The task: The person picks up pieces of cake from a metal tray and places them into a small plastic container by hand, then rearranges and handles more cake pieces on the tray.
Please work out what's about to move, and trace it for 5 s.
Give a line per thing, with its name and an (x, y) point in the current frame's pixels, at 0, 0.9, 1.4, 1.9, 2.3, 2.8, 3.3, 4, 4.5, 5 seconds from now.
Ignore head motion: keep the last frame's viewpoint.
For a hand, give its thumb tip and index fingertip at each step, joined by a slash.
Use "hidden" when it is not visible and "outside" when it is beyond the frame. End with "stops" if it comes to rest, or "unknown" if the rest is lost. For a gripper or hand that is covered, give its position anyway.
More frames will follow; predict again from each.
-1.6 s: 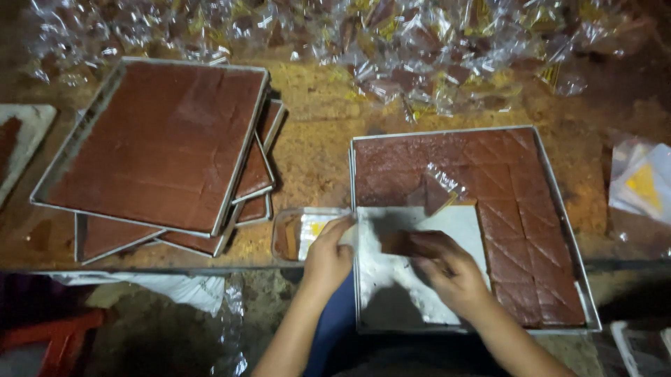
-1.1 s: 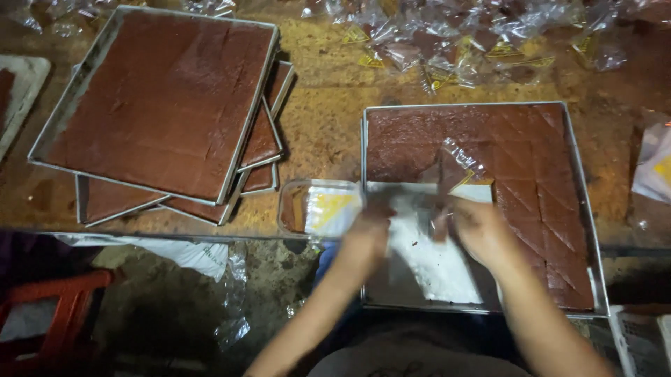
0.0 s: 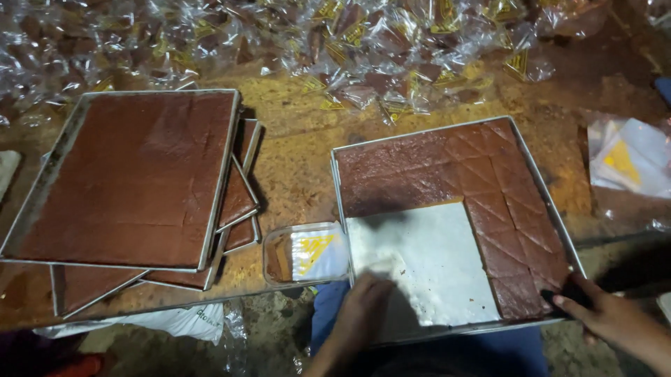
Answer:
square metal cake tray: (453, 230) (447, 218) stops
brown cake slice: hidden (476, 282) (431, 271) (426, 258) hidden hidden hidden hidden hidden hidden
brown cake slice: hidden hidden hidden hidden (410, 274) (421, 243) (385, 257) hidden hidden hidden
brown cake slice: hidden hidden hidden hidden (383, 264) (383, 264) (383, 264) (383, 264) (408, 246) (381, 252)
clear plastic wrapper: hidden hidden hidden (314, 255) (293, 244) (353, 247) (356, 242) (385, 132) hidden hidden
left hand: (387, 283)/(384, 291) (362, 295)/(362, 292) (381, 276)/(383, 258) (398, 291)/(412, 273) (310, 267)/(313, 239) (357, 269)/(368, 245) (369, 269)/(370, 232) (351, 256)/(345, 243) (338, 260)/(343, 250) (395, 274)/(398, 250)
right hand: (555, 301)/(569, 274) (469, 313)/(462, 277) (449, 266)/(435, 251) (412, 269)/(421, 256) (408, 290)/(409, 248) (433, 240)/(428, 232) (384, 269)/(381, 247) (406, 238)/(414, 193) (413, 254)/(412, 239) (391, 268)/(393, 263)

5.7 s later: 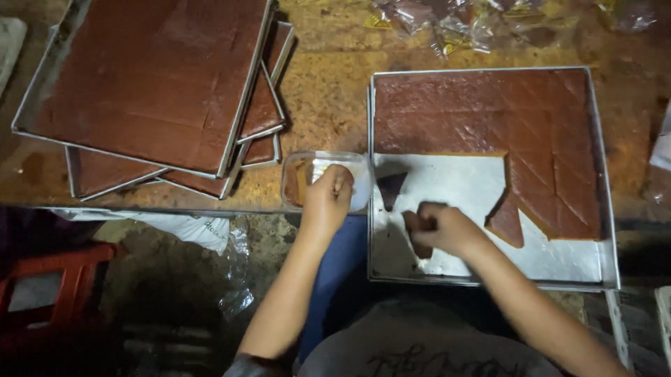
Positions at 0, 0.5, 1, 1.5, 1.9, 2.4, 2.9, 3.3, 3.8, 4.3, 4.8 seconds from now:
brown cake slice: (419, 232) (411, 182) hidden hidden hidden hidden hidden hidden hidden hidden hidden
brown cake slice: (506, 221) (506, 221) (506, 221) (506, 221) (504, 212) (495, 197) (447, 209) (571, 178) hidden hidden hidden
brown cake slice: hidden hidden hidden hidden hidden hidden (551, 200) (551, 206) (550, 213) (463, 189) (441, 164)
clear plastic wrapper: hidden hidden hidden hidden (338, 178) (361, 178) (449, 209) (577, 158) hidden hidden hidden
left hand: (350, 183)/(353, 179) (408, 202)/(416, 174) (374, 193)/(367, 189) (383, 199)/(392, 178) (364, 195)/(360, 180) (372, 204)/(384, 184) (459, 257)/(478, 231) (409, 243)/(428, 236) (412, 252)/(423, 248) (373, 192)/(368, 184) (361, 187)/(370, 175)
right hand: (413, 237)/(419, 222) (408, 200)/(418, 177) (394, 191)/(399, 160) (402, 194)/(387, 182) (490, 202)/(495, 166) (531, 201)/(519, 187) (449, 234)/(471, 189) (594, 209)/(622, 166) (514, 227)/(581, 196) (478, 195)/(466, 183) (454, 181)/(457, 160)

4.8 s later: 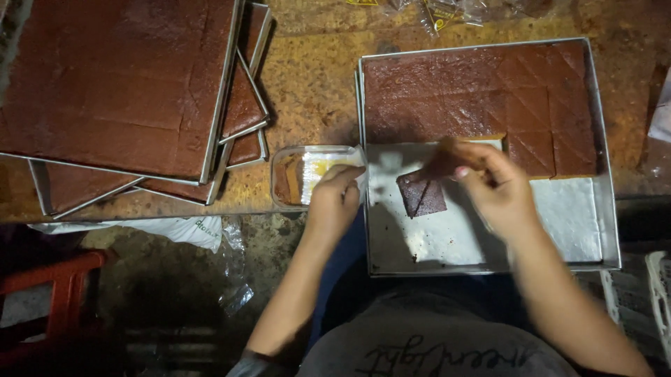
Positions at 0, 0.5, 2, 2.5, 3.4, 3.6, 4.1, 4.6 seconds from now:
brown cake slice: (442, 160) (430, 174) hidden hidden hidden hidden hidden hidden
brown cake slice: (412, 195) (412, 195) (445, 226) (413, 177) (490, 219) hidden hidden hidden
brown cake slice: (575, 154) (575, 154) (575, 154) (575, 154) (575, 154) (548, 166) (498, 188) (428, 216)
brown cake slice: hidden hidden hidden hidden hidden hidden (492, 198) (432, 228)
clear plastic wrapper: hidden hidden (336, 172) (388, 166) (486, 219) hidden hidden hidden
left hand: (357, 184)/(365, 171) (382, 199)/(379, 182) (351, 183)/(353, 180) (412, 200)/(429, 171) (437, 259)/(468, 248) (401, 247)/(415, 240) (397, 248)/(410, 247) (365, 194)/(356, 184)
right hand: (454, 173)/(457, 151) (443, 176)/(434, 164) (448, 235)/(430, 199) (430, 198)/(434, 187) (514, 216)/(495, 203) (559, 146)/(599, 115) (506, 147)/(541, 143) (426, 234)/(430, 200)

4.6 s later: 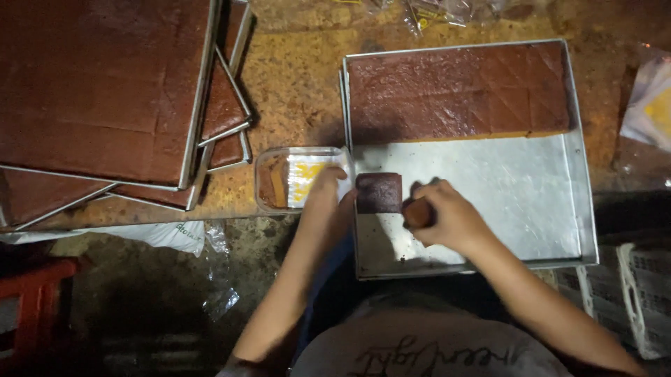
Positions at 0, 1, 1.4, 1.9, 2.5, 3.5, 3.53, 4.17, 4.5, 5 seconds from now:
brown cake slice: (418, 213) (431, 186) hidden hidden hidden hidden hidden hidden hidden hidden
brown cake slice: (423, 225) (439, 225) (446, 225) (388, 184) (393, 174) hidden hidden hidden hidden hidden
brown cake slice: (386, 187) (386, 187) (386, 187) hidden hidden (435, 170) (426, 173) hidden hidden hidden
brown cake slice: (371, 199) (371, 199) (371, 199) (371, 199) (371, 199) (371, 199) (371, 199) (371, 199) (401, 184) (406, 184)
clear plastic wrapper: hidden (316, 174) (327, 170) (330, 158) (390, 171) hidden hidden hidden hidden hidden
left hand: (355, 192)/(345, 182) (378, 197)/(379, 178) (343, 184)/(344, 180) (370, 196)/(381, 154) (406, 220)/(418, 192) (351, 182)/(361, 164) (357, 185)/(366, 164) (358, 188)/(354, 177) (344, 187)/(347, 180) (401, 216)/(423, 185)
right hand: (416, 232)/(420, 197) (450, 185)/(434, 170) (437, 223)/(427, 206) (401, 198)/(395, 175) (416, 181)/(414, 167) (427, 178)/(446, 157) (422, 182)/(437, 163) (416, 169)/(410, 131) (403, 201)/(397, 184) (423, 190)/(418, 191)

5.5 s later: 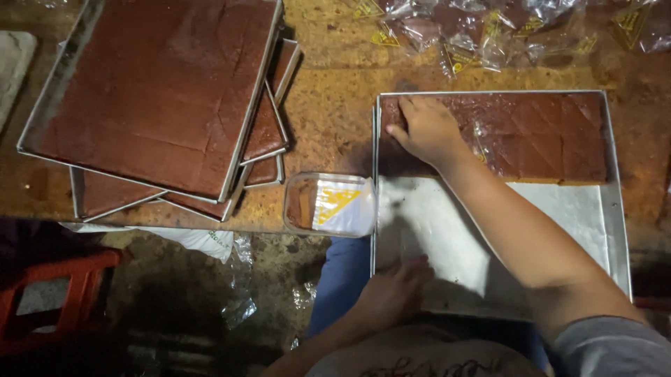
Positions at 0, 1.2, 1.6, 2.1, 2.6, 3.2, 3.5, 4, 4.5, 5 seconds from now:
brown cake slice: hidden hidden (471, 158) (471, 158) (449, 154) (399, 213) (423, 195) hidden hidden hidden
brown cake slice: hidden hidden (411, 205) (411, 205) (411, 205) (417, 199) (420, 196) (425, 192) (413, 201) hidden
brown cake slice: hidden (399, 194) (397, 254) stops
clear plastic wrapper: hidden hidden (344, 205) (350, 200) (362, 203) (382, 199) (419, 203) hidden hidden hidden
left hand: (417, 297)/(430, 273) (419, 294)/(423, 280) (393, 250)/(398, 239) (371, 213)/(369, 214) (382, 219)/(390, 208) (393, 221)/(406, 188) (430, 255)/(435, 238) (374, 216)/(370, 212) (394, 212)/(400, 186) (372, 221)/(369, 218)
right hand: (390, 128)/(403, 100) (385, 149)/(406, 138) (455, 256)/(436, 212) (475, 155)/(492, 127) (450, 173)/(454, 148) (422, 226)/(407, 220) (430, 211)/(440, 193) (425, 216)/(434, 187) (427, 208)/(430, 201) (449, 159)/(462, 125)

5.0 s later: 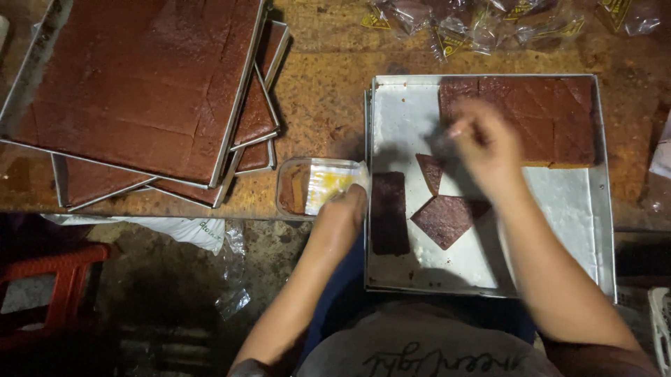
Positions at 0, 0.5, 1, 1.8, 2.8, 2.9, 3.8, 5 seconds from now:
brown cake slice: (430, 171) (381, 189) hidden hidden hidden hidden hidden hidden
brown cake slice: (390, 235) (390, 235) (391, 232) (396, 186) hidden hidden hidden hidden
brown cake slice: (388, 192) (388, 192) (388, 192) (388, 192) (388, 192) (388, 192) (386, 183) (404, 160)
left hand: (367, 205)/(364, 201) (370, 197)/(378, 171) (364, 202)/(363, 199) (364, 204)/(374, 177) (364, 202)/(362, 199) (357, 204)/(361, 198) (369, 203)/(362, 200) (343, 191)/(355, 175)
right hand: (443, 141)/(456, 107) (400, 199)/(395, 182) (399, 225)/(403, 177) (429, 196)/(430, 176) (411, 224)/(398, 185) (408, 208)/(405, 180) (384, 206)/(376, 162) (395, 200)/(386, 189)

